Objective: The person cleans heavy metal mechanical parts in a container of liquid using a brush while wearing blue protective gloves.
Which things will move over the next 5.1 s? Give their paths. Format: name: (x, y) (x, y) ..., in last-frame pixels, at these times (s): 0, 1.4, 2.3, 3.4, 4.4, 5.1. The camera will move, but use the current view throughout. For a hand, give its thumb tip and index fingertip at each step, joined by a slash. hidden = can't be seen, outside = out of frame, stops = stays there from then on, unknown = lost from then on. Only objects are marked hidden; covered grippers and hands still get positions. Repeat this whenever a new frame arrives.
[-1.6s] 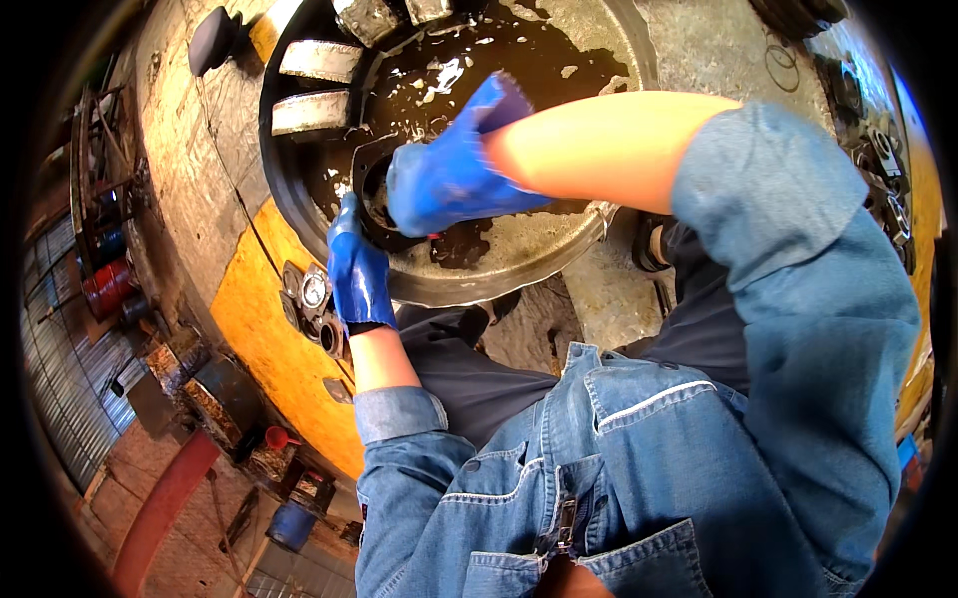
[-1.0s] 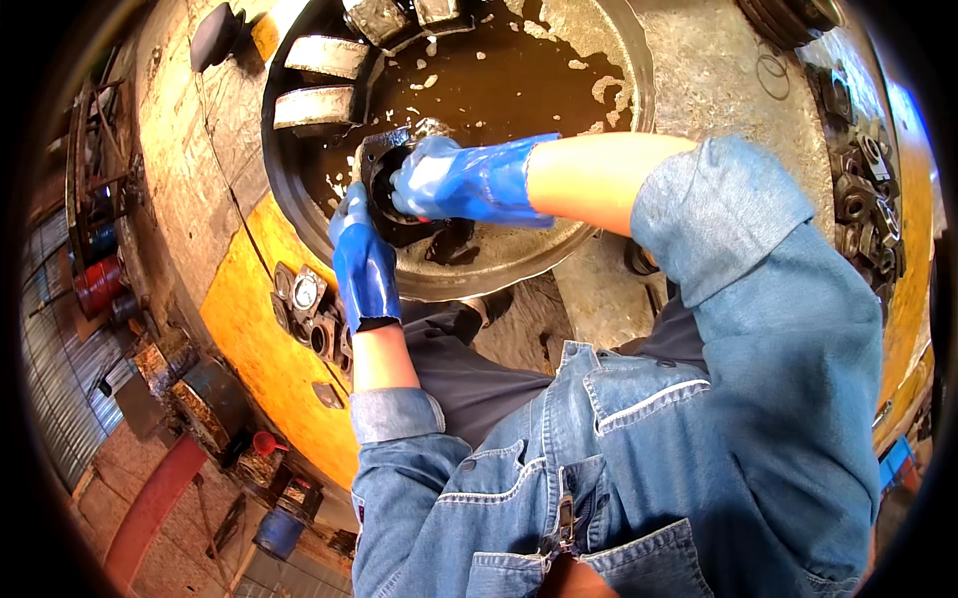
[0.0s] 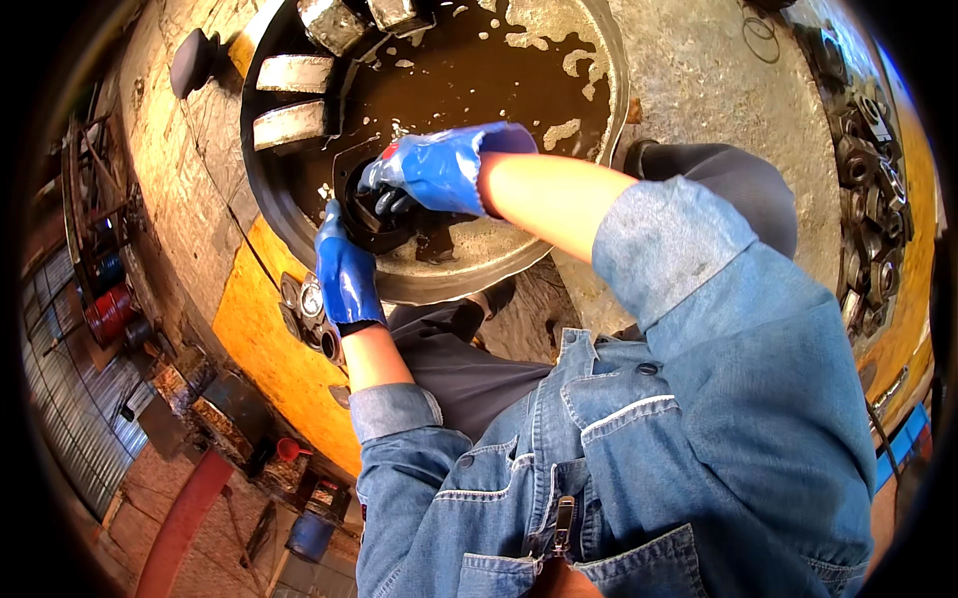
brush with red-tipped handle: (385, 167) (398, 164) (369, 202) (404, 165) (376, 194) (396, 163)
left hand: (330, 203)/(355, 191) (343, 211)/(371, 197) (337, 184)/(360, 182) stops
right hand: (390, 193)/(371, 194) (412, 190)/(402, 170) (400, 206)/(397, 196) (398, 198)/(397, 166) (410, 222)/(409, 214) (389, 191)/(391, 188)

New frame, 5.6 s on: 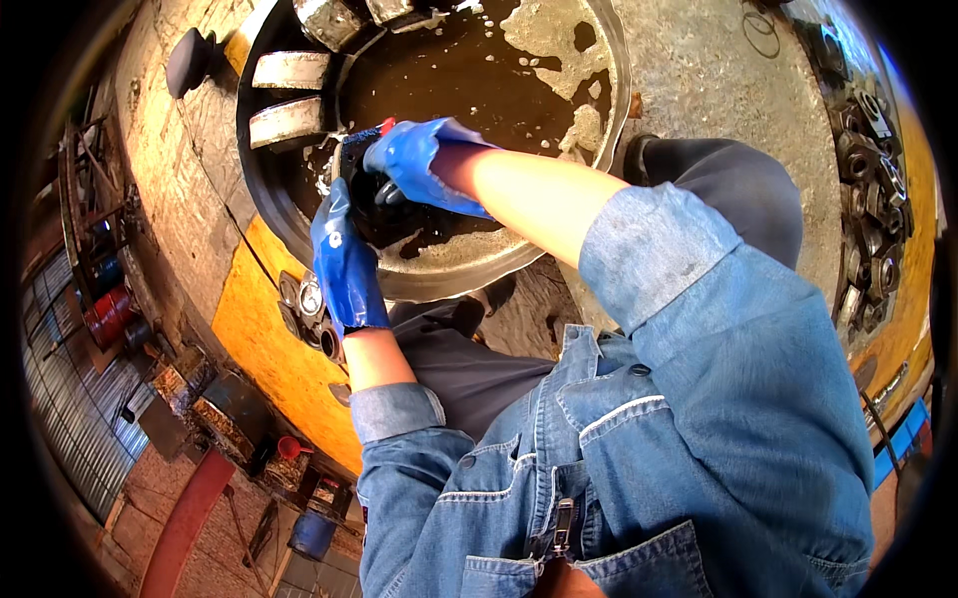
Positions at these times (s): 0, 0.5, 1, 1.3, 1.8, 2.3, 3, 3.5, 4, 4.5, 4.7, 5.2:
square metal housing with round bore: (368, 185) (369, 179) (371, 171) (372, 165) (375, 162) (364, 168) (373, 165) (387, 151) (386, 149) (387, 146) (391, 141) (386, 148)
brush with red-tipped handle: (379, 142) (437, 215) (385, 183) (413, 211) (414, 174) (409, 129) (416, 180) (417, 141) (438, 152) (445, 113) (444, 138) (435, 146)
left hand: (336, 183)/(358, 172) (343, 180)/(363, 170) (350, 171)/(366, 168) (356, 162)/(377, 167) (359, 160)/(366, 170) (338, 173)/(361, 173) (370, 162)/(374, 162) (383, 150)/(385, 154) stops
right hand: (404, 185)/(396, 174) (407, 212)/(409, 198) (390, 200)/(387, 191) (426, 210)/(405, 200) (433, 180)/(424, 166) (411, 111)/(401, 119) (417, 162)/(407, 155) (410, 172)/(425, 156) (452, 165)/(444, 147) (435, 140)/(442, 124) (431, 164)/(437, 149) (435, 157)/(435, 139)

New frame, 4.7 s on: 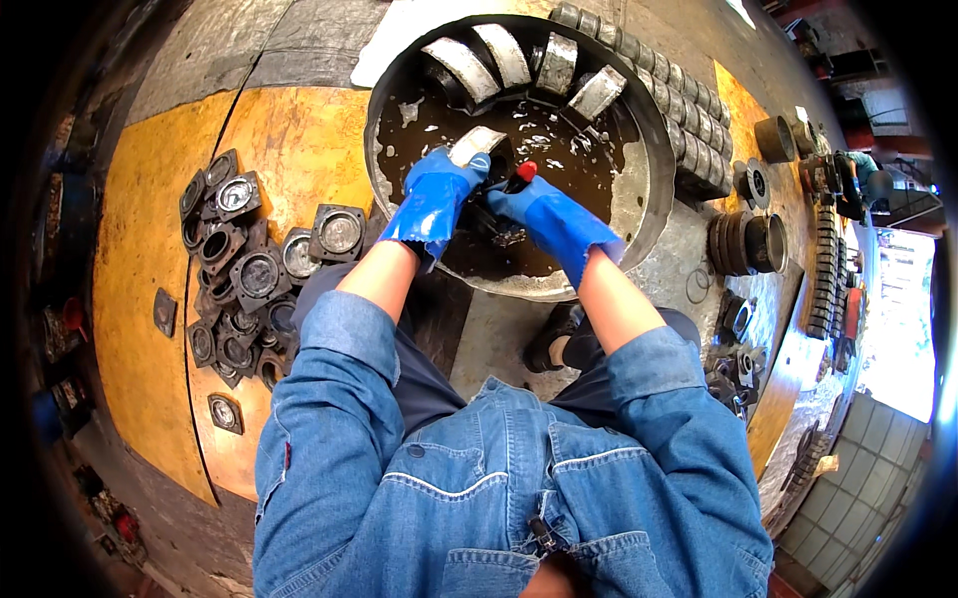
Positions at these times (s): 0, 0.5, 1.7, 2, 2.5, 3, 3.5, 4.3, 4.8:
square metal housing with round bore: (482, 158) (474, 159) (476, 155) (474, 157) (477, 158) (480, 159) (524, 183) (516, 187) (516, 187)
brush with red-tipped handle: (507, 191) (492, 190) (497, 188) (503, 184) (538, 198) (533, 216) (594, 183) (560, 178) (569, 185)
left hand: (480, 160)/(454, 156) (481, 158)/(451, 159) (476, 154)/(455, 155) (477, 156)/(455, 157) (476, 156)/(451, 158) (478, 173)/(447, 159) (481, 212)/(481, 168) (497, 158)/(483, 138) (454, 112)/(480, 123)
right hand: (488, 197)/(490, 193) (488, 196)/(493, 186) (492, 189)/(497, 178) (494, 181)/(500, 170) (523, 190)/(520, 199) (512, 211)/(508, 220) (601, 166)/(586, 164) (547, 174)/(545, 184) (557, 173)/(543, 184)

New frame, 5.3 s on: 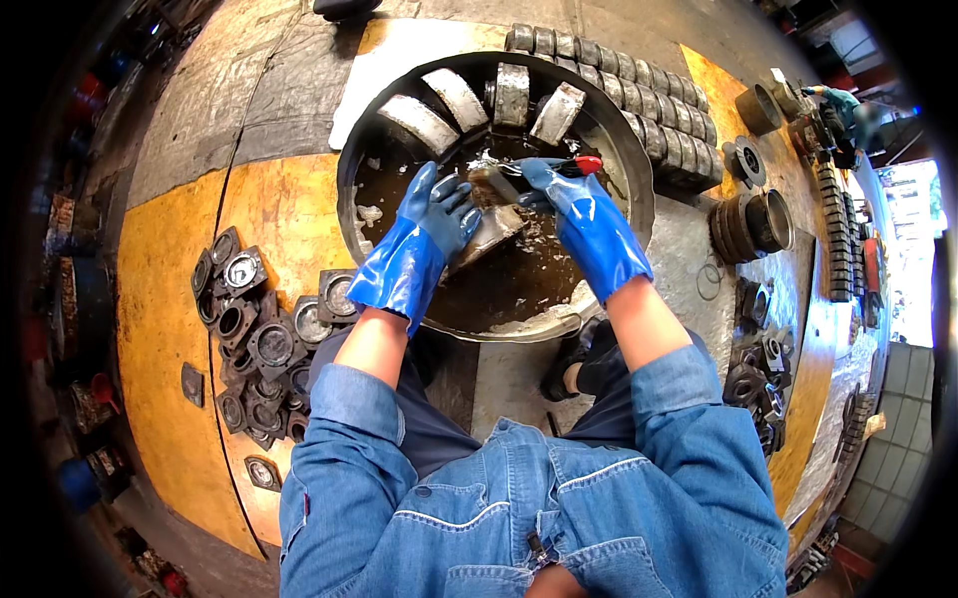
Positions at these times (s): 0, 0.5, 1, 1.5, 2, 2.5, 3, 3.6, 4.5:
square metal housing with round bore: (484, 236) (484, 236) (484, 236) (472, 233) (489, 261) (496, 247) (497, 247) (513, 245) (466, 241)
brush with red-tipped handle: (534, 175) (512, 182) (485, 171) (545, 231) (552, 184) (528, 203) (534, 193) (564, 211) (478, 193)
left hand: (429, 162)/(458, 174) (437, 156)/(473, 164) (491, 255)/(499, 265) (479, 234)/(486, 219) (508, 258)/(496, 259) (514, 280)/(486, 269) (509, 279)/(481, 263) (521, 257)/(506, 245) (444, 227)/(443, 225)
right hand: (533, 167)/(528, 173) (514, 167)/(512, 170) (477, 173)/(479, 167) (524, 225)/(526, 237) (556, 171)/(540, 177) (514, 208)/(513, 218) (534, 190)/(516, 188) (545, 213)/(545, 219) (467, 190)/(465, 195)

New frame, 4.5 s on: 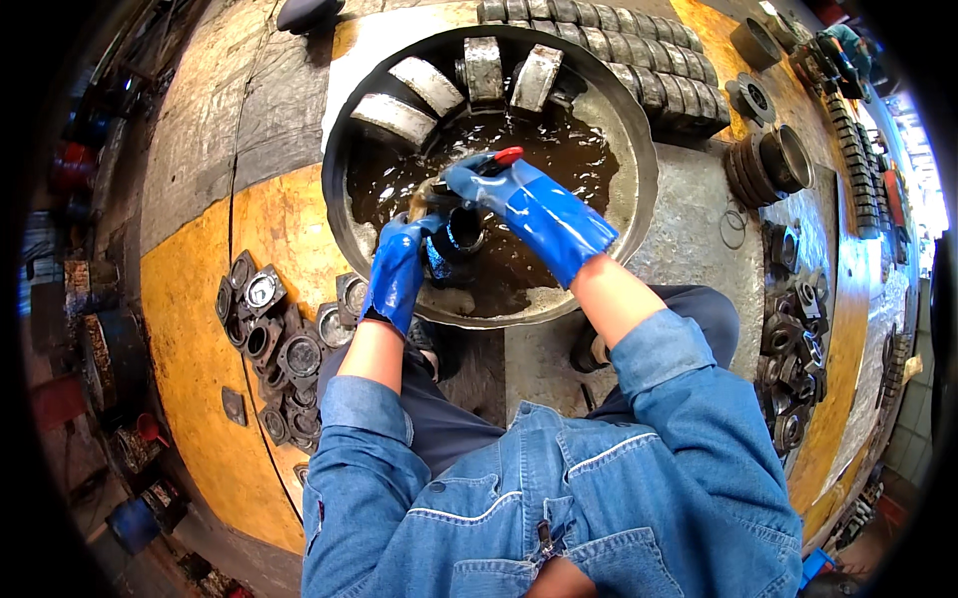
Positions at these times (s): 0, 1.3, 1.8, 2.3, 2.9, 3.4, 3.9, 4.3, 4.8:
square metal housing with round bore: (446, 233) (435, 246) (429, 241) (432, 252) (436, 237) (428, 234) (423, 239) (427, 234) (426, 244)
brush with red-tipped handle: (469, 175) (501, 245) (527, 196) (509, 250) (546, 208) (499, 241) (509, 215) (501, 215) (523, 171)
left hand: (437, 217)/(439, 214) (418, 221)/(419, 192) (419, 217)/(421, 196) (426, 198)/(438, 203) (432, 193)/(438, 215) (433, 194)/(446, 208) (431, 198)/(442, 210) (430, 197)/(439, 211) (429, 195)/(443, 218)
right hand: (457, 174)/(456, 179) (490, 249)/(485, 240) (510, 195)/(514, 203) (498, 249)/(502, 255) (528, 204)/(530, 211) (486, 237)/(465, 221) (504, 203)/(495, 212) (499, 195)/(491, 207) (513, 176)/(514, 174)

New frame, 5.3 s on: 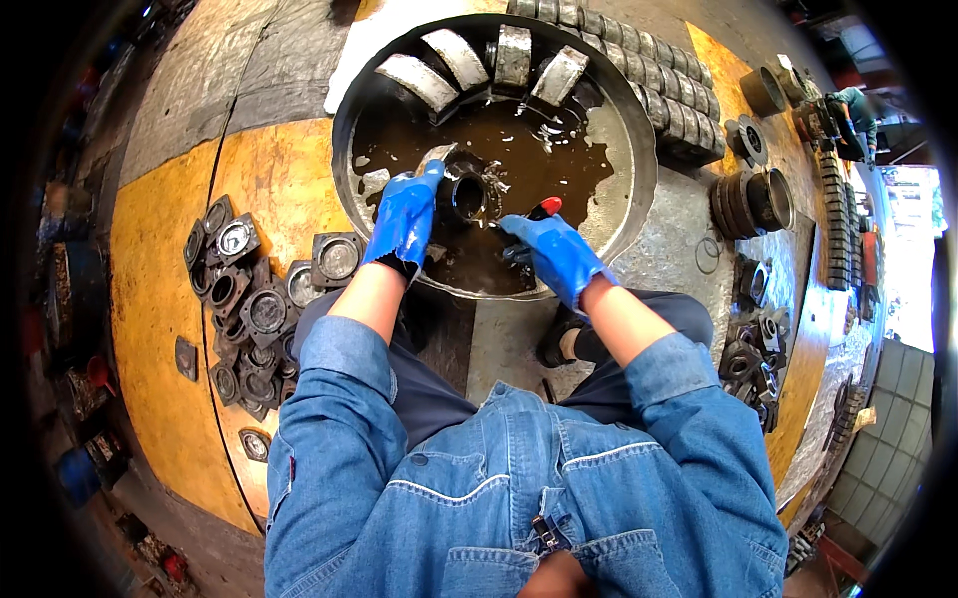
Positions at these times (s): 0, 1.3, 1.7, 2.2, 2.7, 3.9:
square metal housing with round bore: (460, 191) (480, 204) (502, 210) (476, 249) (448, 225) (474, 197)
brush with red-tipped handle: (533, 220) (549, 198) (545, 190) (536, 223) (551, 192) (536, 176)
left hand: (442, 167)/(440, 179) (505, 167)/(495, 173) (535, 182)/(510, 169) (498, 242)/(479, 178) (417, 272)/(406, 219) (478, 229)/(451, 191)
right hand: (513, 218)/(509, 228) (529, 186)/(526, 184) (530, 179)/(533, 171) (530, 212)/(519, 198) (533, 187)/(530, 189) (524, 164)/(516, 170)

